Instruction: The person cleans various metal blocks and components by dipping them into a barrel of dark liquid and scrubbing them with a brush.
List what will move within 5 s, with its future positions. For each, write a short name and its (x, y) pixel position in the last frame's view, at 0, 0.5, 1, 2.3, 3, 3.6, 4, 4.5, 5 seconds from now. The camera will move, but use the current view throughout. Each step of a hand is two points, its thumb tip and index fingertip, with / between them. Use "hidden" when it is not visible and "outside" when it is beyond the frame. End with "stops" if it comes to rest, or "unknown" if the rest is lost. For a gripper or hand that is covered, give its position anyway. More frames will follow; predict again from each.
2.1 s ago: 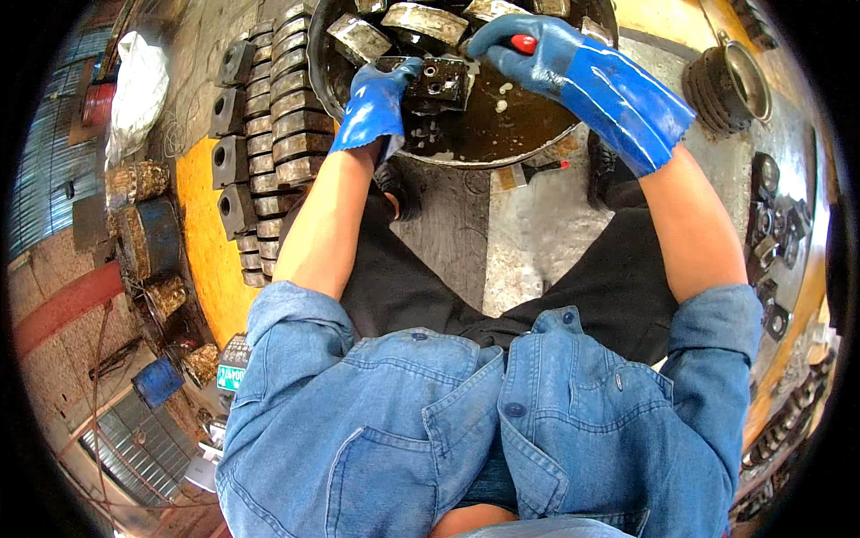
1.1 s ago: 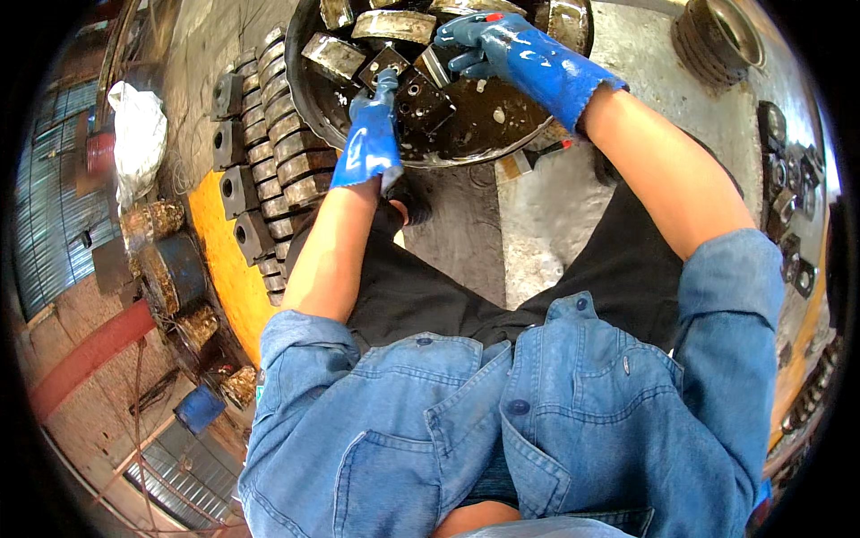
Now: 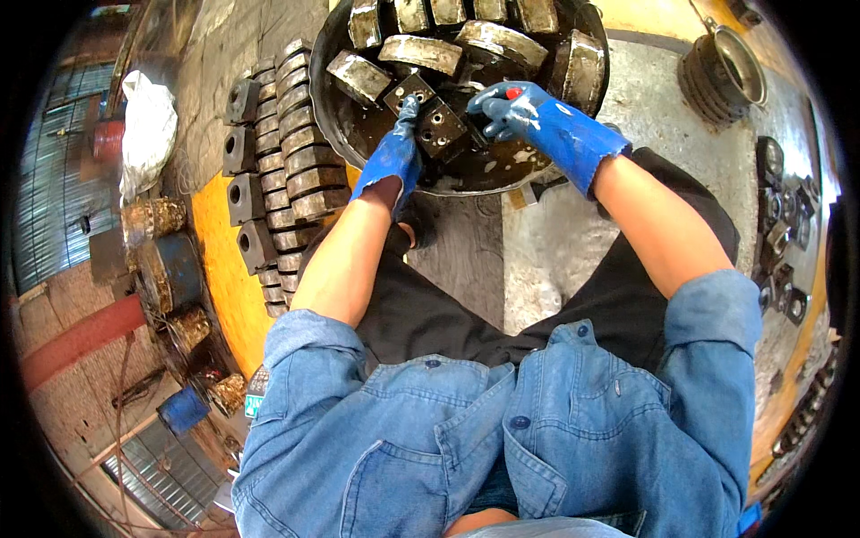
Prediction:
paintbrush with red-tipped handle: (486, 113) (489, 113) (487, 117) (461, 118) (443, 143) (463, 144) (470, 105) (490, 103) (473, 111)
curved metal block with drilled holes: (426, 116) (431, 116) (431, 103) (409, 106) (415, 102) (413, 99) (421, 89) stops
left hand: (415, 105)/(424, 127) (418, 105)/(445, 114) (456, 115)/(414, 101) (410, 114)/(386, 96) (422, 109)/(393, 92) (420, 105)/(401, 94) (419, 103)/(397, 89) (427, 102)/(399, 89) (432, 110)/(397, 89)
right hand: (483, 105)/(470, 105) (482, 103)/(470, 102) (478, 103)/(469, 104) (485, 97)/(475, 95) (457, 152)/(447, 149) (470, 149)/(455, 138) (454, 126)/(447, 123) (511, 94)/(494, 88) (455, 110)/(444, 113)

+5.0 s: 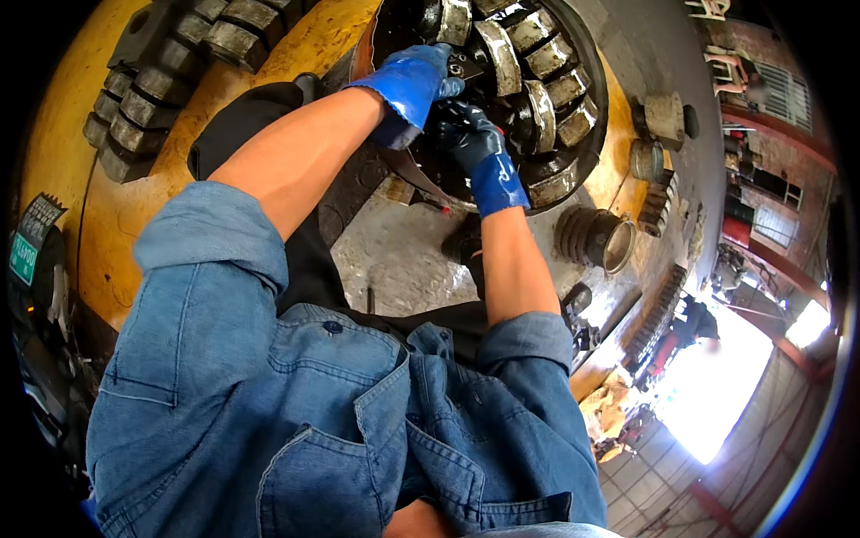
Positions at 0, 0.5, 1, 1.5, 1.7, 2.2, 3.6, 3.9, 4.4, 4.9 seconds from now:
paintbrush with red-tipped handle: (468, 124) (445, 137) (447, 126) (454, 132) (447, 135) (456, 122) (534, 155) (544, 160) (544, 162) (486, 140)
curved metal block with drilled holes: (461, 73) (461, 71) (461, 72) (470, 75) (462, 73) (462, 72) (499, 130) (514, 138) stops
left hand: (452, 94)/(444, 50) (432, 106)/(438, 57) (456, 86)/(445, 54) (466, 88)/(455, 58) (453, 87)/(442, 57) (457, 89)/(447, 54) (474, 127)/(515, 118) (519, 121)/(542, 101) (542, 97)/(546, 71) (501, 32)/(514, 39)
right hand: (458, 110)/(446, 101) (436, 147)/(431, 140) (427, 128)/(427, 115) (437, 134)/(437, 114) (433, 153)/(428, 135) (432, 125)/(427, 111) (525, 144)/(525, 134) (535, 149)/(533, 139) (531, 151)/(531, 141) (472, 145)/(482, 115)

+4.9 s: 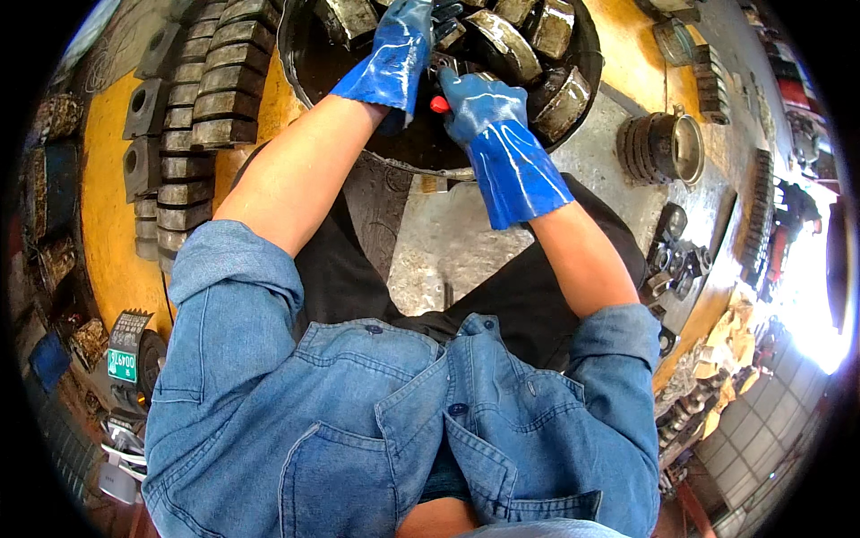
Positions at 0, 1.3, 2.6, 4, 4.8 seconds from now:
paintbrush with red-tipped handle: (454, 97) (448, 91) (450, 95) (466, 50) (537, 86)
curved metal block with drilled holes: (454, 73) (430, 75) (436, 75) (418, 88) (431, 83)
left hand: outside (378, 103)/(384, 51) (402, 105)/(394, 59) (372, 115)/(374, 64) (401, 64)/(396, 59)
right hand: (442, 110)/(436, 75) (437, 105)/(433, 96) (454, 111)/(453, 97) (471, 29)/(462, 27) (536, 68)/(530, 60)

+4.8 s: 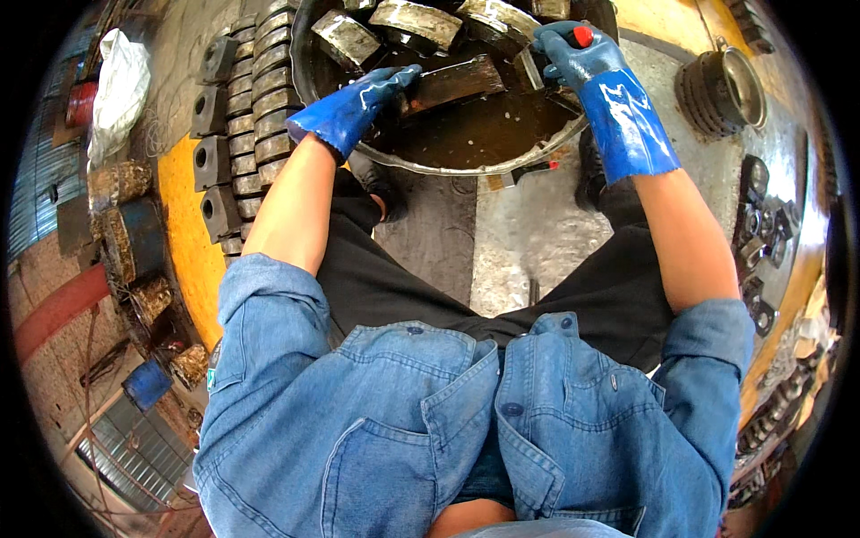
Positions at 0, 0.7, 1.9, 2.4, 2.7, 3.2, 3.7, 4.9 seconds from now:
paintbrush with red-tipped handle: (551, 56) (532, 79) (536, 77) (533, 84) (518, 92) (515, 89) (504, 95) (457, 120)
curved metal block with drilled holes: (451, 85) (450, 92) (447, 126) (442, 108) (442, 108) (460, 100) (434, 75) (414, 76)
left hand: (415, 75)/(415, 70) (418, 78)/(416, 77) (470, 59)/(453, 79) (460, 53)/(446, 63) (469, 84)/(445, 68) (446, 121)/(455, 63) (431, 103)/(412, 58) (435, 91)/(411, 77)
right hand: (541, 37)/(534, 31) (514, 63)/(514, 63) (516, 61)/(516, 60) (517, 70)/(516, 69) (501, 76)/(500, 78) (500, 75)/(499, 75) (491, 101)/(485, 96) (473, 155)/(459, 149)

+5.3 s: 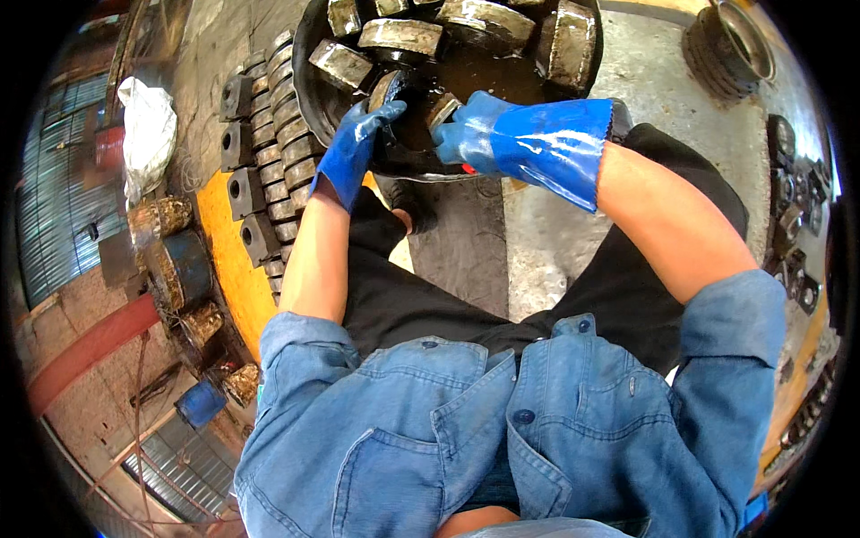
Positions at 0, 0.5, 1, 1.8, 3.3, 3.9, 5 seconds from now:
paintbrush with red-tipped handle: (450, 129) (411, 134) (410, 114) (423, 100) (404, 99) (440, 92) (432, 119)
curved metal block with drilled holes: (387, 97) (388, 107) (393, 103) stops
left hand: (405, 103)/(408, 99) (374, 91)/(394, 95) (373, 88)/(393, 93) (374, 88)/(385, 101) (370, 92)/(379, 95) (380, 89)/(373, 99) (377, 88)/(380, 100)
right hand: (477, 158)/(459, 155) (436, 153)/(428, 153) (411, 127)/(403, 115) (433, 79)/(420, 81) (412, 108)/(409, 95) (442, 73)/(433, 78) (457, 131)/(436, 122)

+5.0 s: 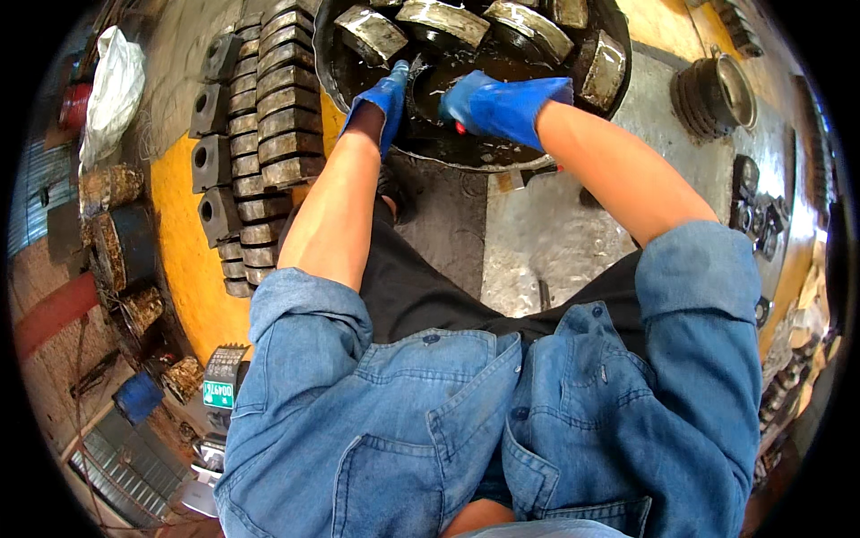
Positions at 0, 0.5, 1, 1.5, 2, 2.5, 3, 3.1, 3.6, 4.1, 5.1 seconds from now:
paintbrush with red-tipped handle: (450, 108) (453, 108) (504, 92) (492, 91) (486, 71) (484, 120) (496, 76) (484, 69) (498, 97) (514, 66) (512, 95)
curved metal block with drilled holes: (418, 89) (434, 84) (455, 70) (444, 75) (441, 69) (436, 69) (457, 62) (440, 67) (451, 62) (458, 59) (462, 53)
left hand: (408, 64)/(399, 78) (423, 61)/(430, 82) (448, 61)/(446, 75) (448, 68)/(441, 80) (449, 68)/(451, 76) (454, 73)/(454, 67) (469, 70)/(474, 66) (462, 70)/(464, 70) (463, 80)/(477, 62) (467, 80)/(475, 63) (465, 81)/(467, 55)
right hand: (475, 124)/(452, 112) (457, 109)/(447, 95) (514, 72)/(499, 70) (485, 74)/(479, 72) (465, 70)/(457, 74) (484, 117)/(471, 112) (481, 85)/(488, 80) (471, 78)/(480, 86) (483, 91)/(480, 81) (496, 68)/(500, 75) (496, 114)/(488, 102)

